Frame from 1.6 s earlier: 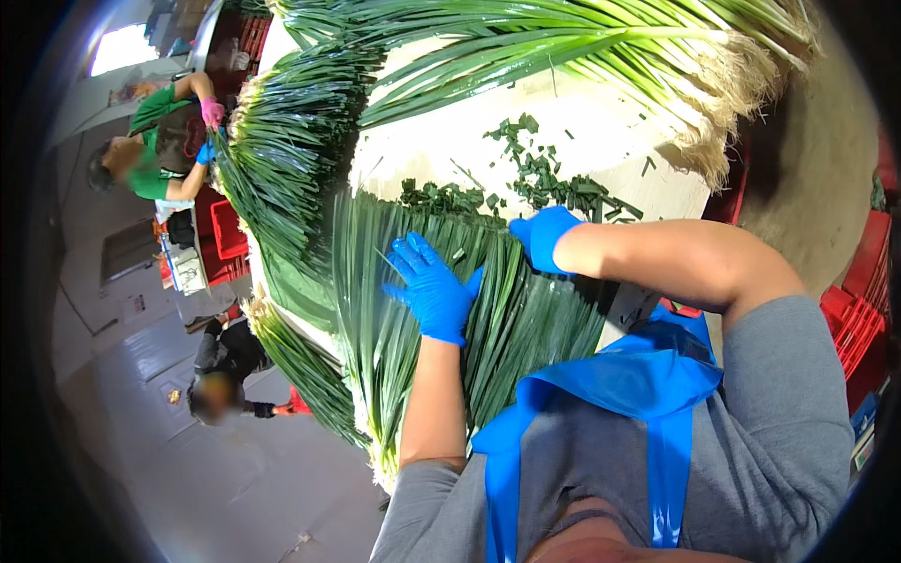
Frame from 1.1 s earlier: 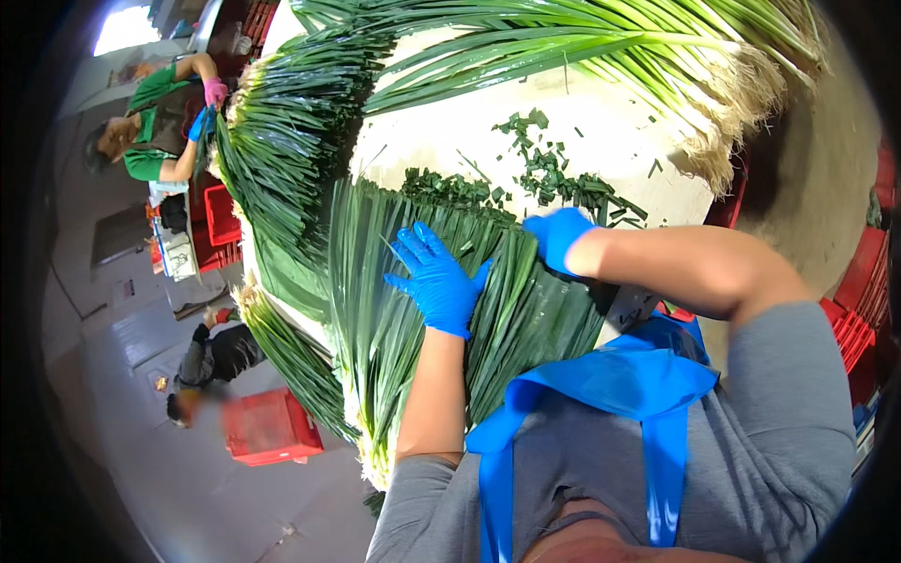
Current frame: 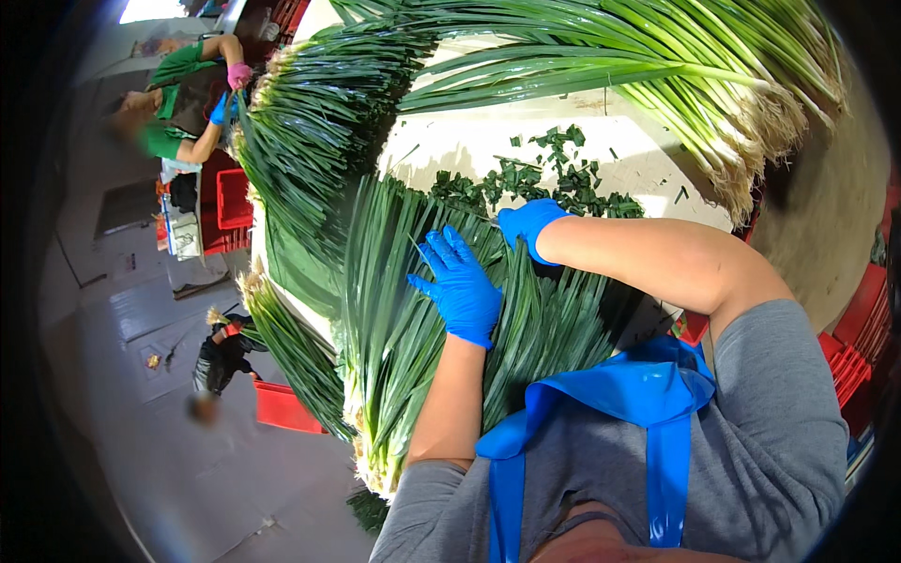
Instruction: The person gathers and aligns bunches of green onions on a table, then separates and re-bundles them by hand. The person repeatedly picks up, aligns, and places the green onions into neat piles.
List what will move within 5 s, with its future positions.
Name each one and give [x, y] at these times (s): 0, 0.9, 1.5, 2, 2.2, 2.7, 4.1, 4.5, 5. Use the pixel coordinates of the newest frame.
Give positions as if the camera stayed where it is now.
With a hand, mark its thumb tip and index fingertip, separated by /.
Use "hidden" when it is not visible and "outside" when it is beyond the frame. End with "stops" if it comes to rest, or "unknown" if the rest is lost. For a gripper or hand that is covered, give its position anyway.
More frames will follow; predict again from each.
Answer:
red-handled knife: [491, 221] [497, 220] [539, 229] [525, 229] [575, 250] [573, 236] [513, 193] [514, 130] [629, 195]
pile of chopped onion tips: [542, 180] [542, 180] [542, 180] [542, 180] [542, 180] [542, 180] [513, 162] [547, 186] [678, 266]
left hand: [470, 274]/[445, 231] [507, 275]/[444, 230] unknown
right hand: [500, 221]/[513, 235] [512, 228]/[515, 230] [554, 237]/[562, 239] [549, 231]/[550, 236] [594, 255]/[596, 253] [604, 255]/[597, 247] [536, 203]/[538, 197] [533, 149]/[521, 125] [647, 220]/[638, 196]

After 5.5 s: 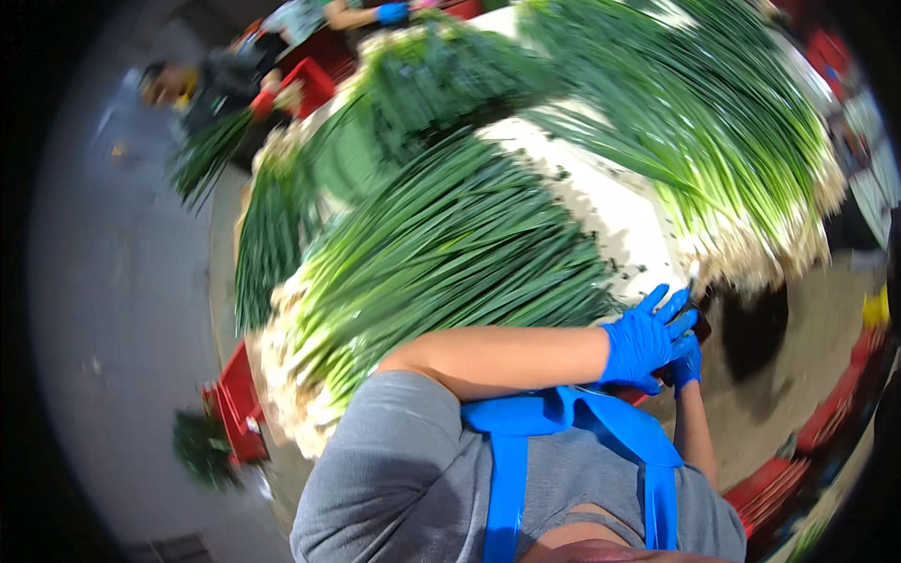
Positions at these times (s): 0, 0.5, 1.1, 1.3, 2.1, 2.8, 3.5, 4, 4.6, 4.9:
red-handled knife: [698, 327] [553, 376] [512, 368] [510, 365] [587, 231] [773, 264] [736, 344] [682, 421] [367, 267] [428, 237]
large bunch of green onions: [429, 274] [429, 274] [454, 290] [455, 288] [488, 281] [568, 233] [567, 225] [537, 216] stops
green cloth: hidden hidden [342, 239] [346, 243] [586, 304] [504, 369] [503, 371] [436, 347] stops
left hand: [653, 389]/[695, 336] [315, 245]/[303, 244] [352, 253]/[347, 262] [349, 258]/[348, 267] [400, 284]/[424, 286] [502, 297]/[531, 295] [495, 367]/[502, 352] [492, 370]/[478, 326] [375, 298]/[380, 300] [419, 290]/[437, 292]
right hand: [673, 330]/[669, 323] [546, 403]/[541, 400] [495, 394]/[487, 389] [496, 388]/[487, 383] [590, 235]/[584, 246] [763, 280]/[757, 270] [664, 350]/[655, 333] [673, 423]/[650, 406] [467, 346]/[469, 337] [443, 307]/[440, 298]

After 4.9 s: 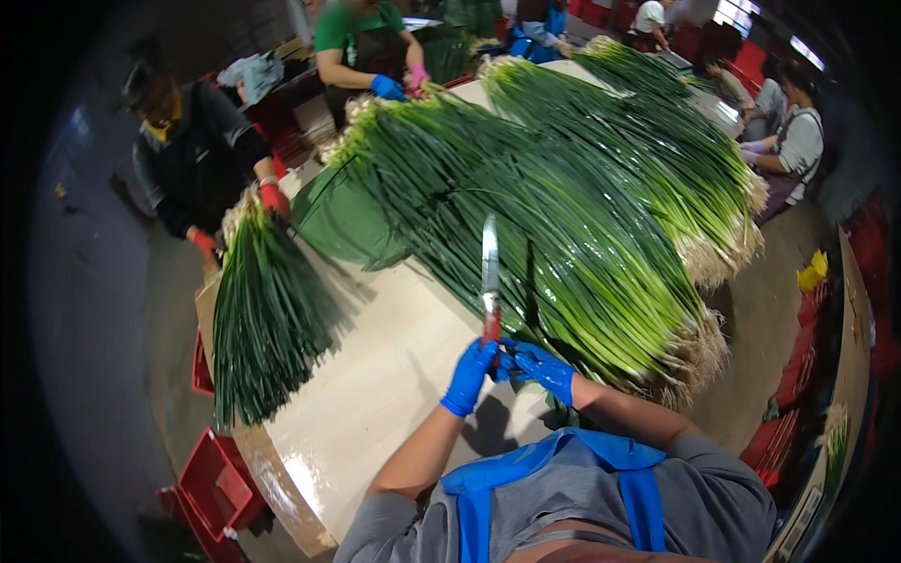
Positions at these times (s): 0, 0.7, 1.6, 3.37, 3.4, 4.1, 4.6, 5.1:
red-handled knife: [490, 291] [515, 292] [611, 166] [621, 100] [623, 100] [609, 113] [602, 117] [600, 108]
left hand: [493, 343]/[503, 344] [488, 353]/[492, 349] [465, 374]/[442, 348] stops
right hand: [515, 355]/[501, 351] [518, 327]/[505, 320] [598, 178]/[598, 179] [624, 103]/[616, 106] [628, 101]/[619, 104] [614, 115]/[605, 116] [602, 120]/[595, 118] [596, 112]/[591, 113]

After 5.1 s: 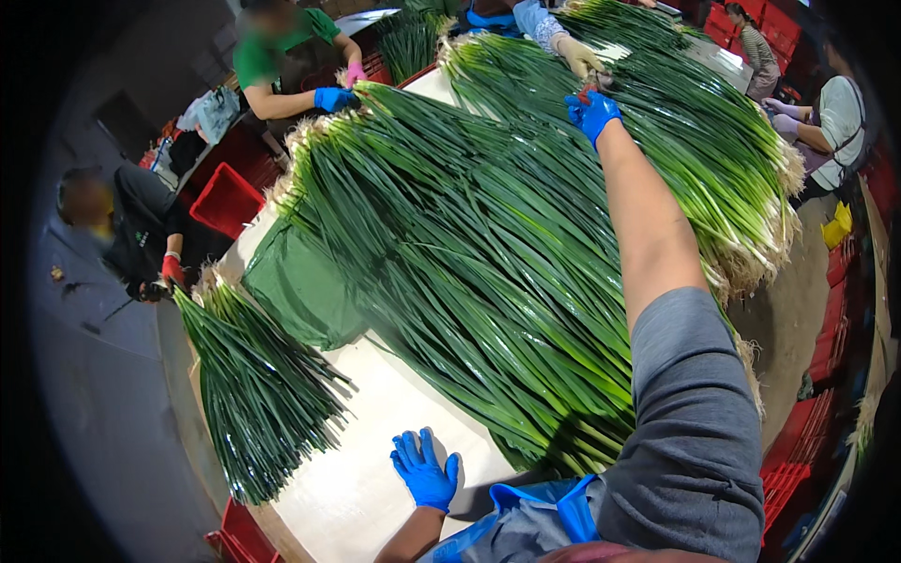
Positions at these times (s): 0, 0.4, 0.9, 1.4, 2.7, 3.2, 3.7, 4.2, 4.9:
small bunch of green onions: hidden hidden hidden hidden hidden [519, 445] [488, 471] [490, 460] [481, 477]
right hand: [585, 90]/[579, 91] [581, 89]/[570, 93] [589, 442]/[573, 395] [588, 491]/[572, 466] [645, 421]/[663, 360] [565, 525]/[558, 489] [552, 519]/[552, 493] [555, 502]/[528, 490] [513, 523]/[516, 498]

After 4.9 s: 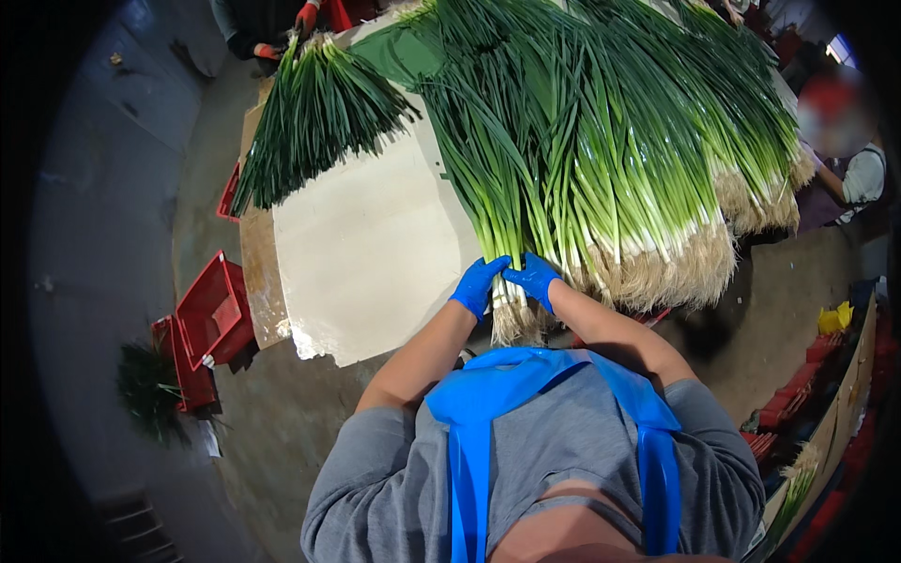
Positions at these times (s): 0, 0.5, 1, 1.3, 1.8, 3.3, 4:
small bunch of green onions: [496, 204] [480, 217] [481, 220] [474, 216] [469, 206] [482, 219] [482, 220]
left hand: [505, 258]/[508, 253] [481, 271]/[496, 270] [484, 278]/[486, 272] [479, 287]/[477, 280] [484, 276]/[492, 274] [504, 288]/[513, 286] [510, 284]/[517, 281]
right hand: [500, 273]/[508, 260] [499, 281]/[494, 279] [502, 282]/[497, 281] [502, 293]/[525, 273] [477, 289]/[498, 260] [515, 298]/[511, 296] [516, 291]/[532, 285]

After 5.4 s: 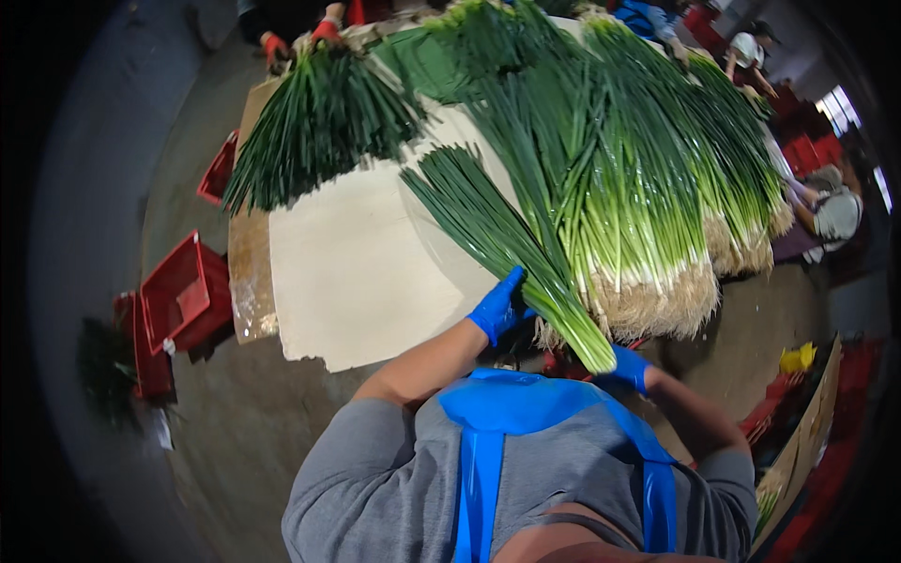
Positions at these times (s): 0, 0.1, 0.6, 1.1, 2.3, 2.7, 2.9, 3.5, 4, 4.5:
small bunch of green onions: [518, 253] [517, 263] [521, 287] [532, 302] [430, 247] [432, 265] [429, 266] [435, 269] [425, 265] [432, 263]
loose green onion leaf: hidden hidden hidden hidden hidden hidden hidden [330, 199] [294, 199] hidden
left hand: [519, 268]/[539, 273] [514, 273]/[529, 276] [521, 316]/[530, 313] [527, 317]/[541, 321] [434, 258]/[444, 238] [407, 322]/[418, 326] [355, 239]/[346, 224] [334, 218]/[326, 219] [312, 213]/[324, 207] [480, 286]/[470, 246]
right hand: [590, 368]/[576, 358] [603, 379]/[593, 370] [623, 399]/[624, 378] [633, 412]/[633, 388] [599, 322]/[595, 285] [557, 309]/[547, 272] [558, 310]/[548, 271] [556, 312]/[548, 268] [502, 298]/[507, 243] [521, 232]/[513, 236]

